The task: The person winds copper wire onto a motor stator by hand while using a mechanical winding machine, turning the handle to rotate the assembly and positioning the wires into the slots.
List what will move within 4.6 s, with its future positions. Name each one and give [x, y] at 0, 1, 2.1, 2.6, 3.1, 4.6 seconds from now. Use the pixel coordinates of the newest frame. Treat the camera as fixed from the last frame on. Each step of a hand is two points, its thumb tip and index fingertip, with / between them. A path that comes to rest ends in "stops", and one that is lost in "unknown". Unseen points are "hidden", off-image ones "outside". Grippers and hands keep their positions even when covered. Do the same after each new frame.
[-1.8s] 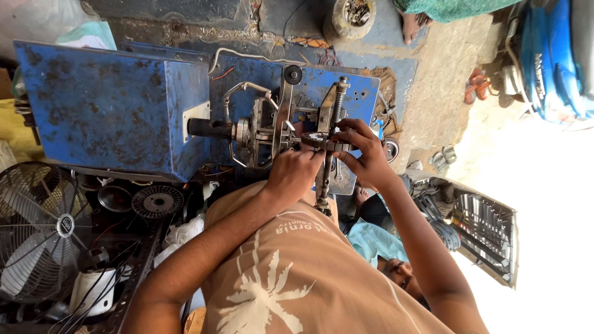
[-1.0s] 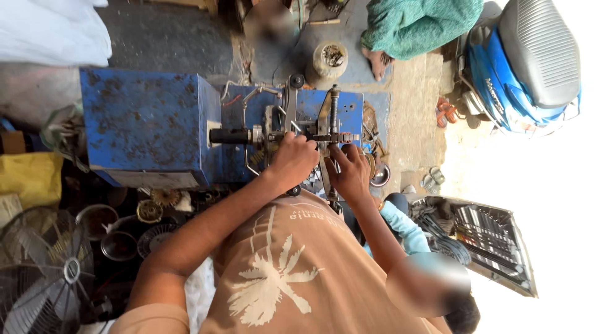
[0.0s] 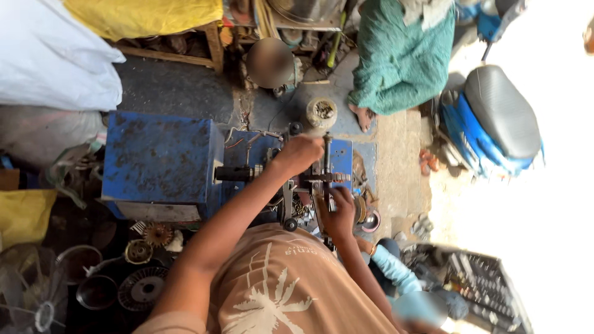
round slotted motor stator with copper windings: [329, 177] [319, 175] [307, 165] [314, 183] [305, 187] [314, 182]
left hand: [315, 153]/[312, 153] [313, 134]/[310, 136] [317, 133]/[312, 136] [323, 169]/[330, 155] [65, 179]/[82, 164] [221, 234]/[223, 233]
right hand: [320, 198]/[328, 189] [325, 182]/[332, 172] [317, 175]/[311, 171] [350, 154]/[335, 149] [324, 155]/[316, 157] [301, 163]/[305, 151]

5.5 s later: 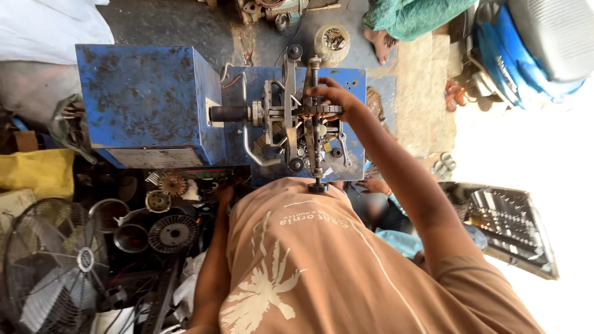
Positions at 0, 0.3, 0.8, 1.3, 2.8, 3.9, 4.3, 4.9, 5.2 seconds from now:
bent metal rotating winding arm: [254, 113] [254, 113] [254, 113] [256, 120] [256, 124] [255, 126] [254, 125] stops
left hand: [245, 162]/[248, 159] [246, 172]/[250, 168] [92, 177]/[102, 159] [101, 132]/[108, 128] [107, 137]/[115, 133] [107, 137]/[116, 136] [102, 137]/[113, 134] [101, 137]/[105, 132] [98, 135]/[108, 132]
right hand: [311, 92]/[316, 81] [310, 94]/[316, 81] [312, 95]/[317, 82] [309, 99]/[315, 86] [310, 104]/[312, 93] stops

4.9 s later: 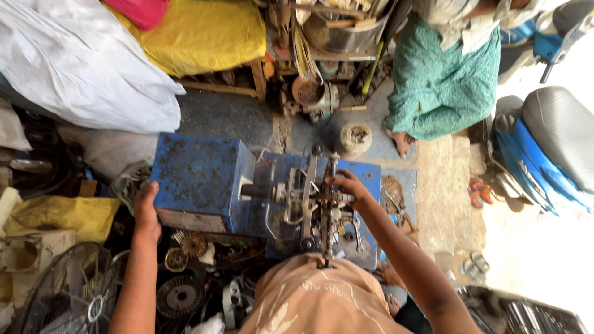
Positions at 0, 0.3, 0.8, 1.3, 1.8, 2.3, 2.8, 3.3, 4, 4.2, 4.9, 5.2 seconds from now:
round slotted motor stator with copper windings: [334, 198] [335, 195] [334, 191] [335, 192] [335, 193] [336, 193] [335, 194] [338, 192] [337, 185] [335, 190] stops
left hand: [152, 184]/[155, 180] [151, 182]/[158, 181] [150, 181]/[156, 182] [152, 181]/[159, 179] [152, 182]/[159, 179] [151, 181]/[159, 183] [152, 183]/[157, 179] [153, 182]/[159, 185] [151, 180]/[153, 188] [150, 180]/[156, 182] [153, 178]/[150, 195] [153, 179]/[152, 194]

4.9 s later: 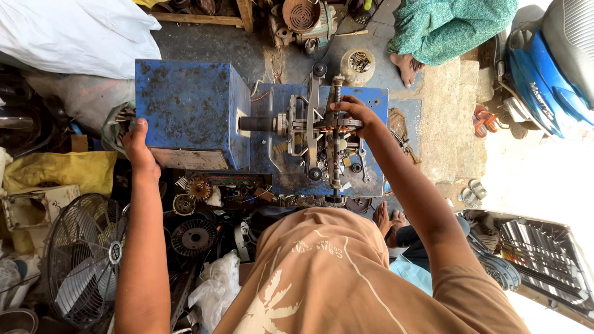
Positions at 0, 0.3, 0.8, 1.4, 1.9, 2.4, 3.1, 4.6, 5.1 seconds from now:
left hand: [140, 121]/[141, 139] [140, 121]/[143, 138] [140, 123]/[144, 138] [138, 123]/[145, 133] [138, 122]/[148, 127] [139, 122]/[147, 128] [139, 123]/[148, 125] [138, 125]/[146, 126] [139, 124]/[146, 130]

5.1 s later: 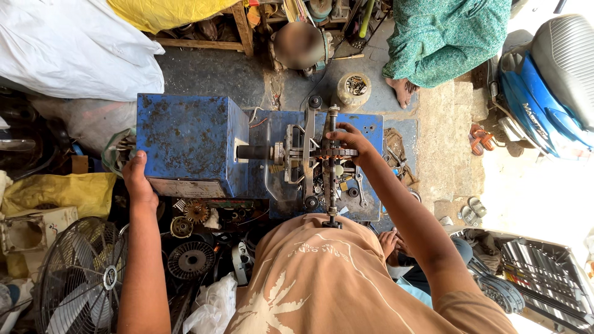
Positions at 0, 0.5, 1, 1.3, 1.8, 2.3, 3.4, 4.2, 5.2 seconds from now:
round slotted motor stator with copper windings: [335, 152] [336, 153] [334, 152] [335, 154] [344, 154] [346, 148] [351, 149] [352, 152] [350, 155]
left hand: [140, 154]/[147, 158] [140, 155]/[147, 162] [134, 158]/[138, 157] [191, 151]/[180, 147] [353, 169]/[359, 155] [337, 123]/[340, 122] [351, 166]/[352, 166] [343, 174]/[348, 172] [344, 127]/[339, 131]
right hand: [330, 136]/[334, 125] [330, 137]/[333, 125] [354, 141]/[357, 136] [321, 166]/[351, 137] [339, 150]/[350, 145] [349, 154]/[358, 140] [362, 156]/[358, 141] [360, 159]/[361, 143] [360, 152]/[358, 149]

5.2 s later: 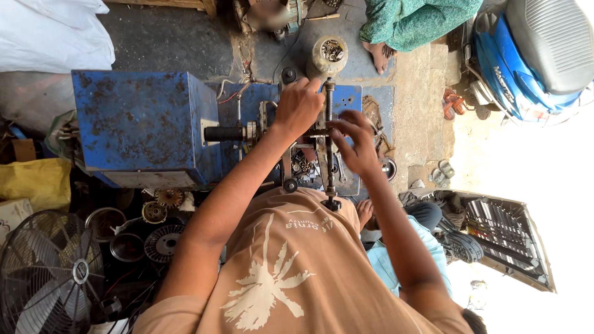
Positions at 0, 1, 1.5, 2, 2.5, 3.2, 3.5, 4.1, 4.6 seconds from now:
left hand: [318, 100]/[313, 105] [316, 148]/[314, 151] [318, 92]/[315, 96] [319, 83]/[313, 91] [314, 71]/[315, 76] [318, 70]/[318, 68] [322, 75]/[321, 69] [5, 154]/[6, 137] [81, 176]/[71, 181]
right hand: [335, 129]/[333, 126] [329, 154]/[333, 147] [357, 135]/[352, 132] [351, 131]/[350, 122] [337, 120]/[340, 118] [324, 133]/[313, 128] [322, 131]/[314, 127] [342, 101]/[332, 106] [331, 107]/[328, 102]

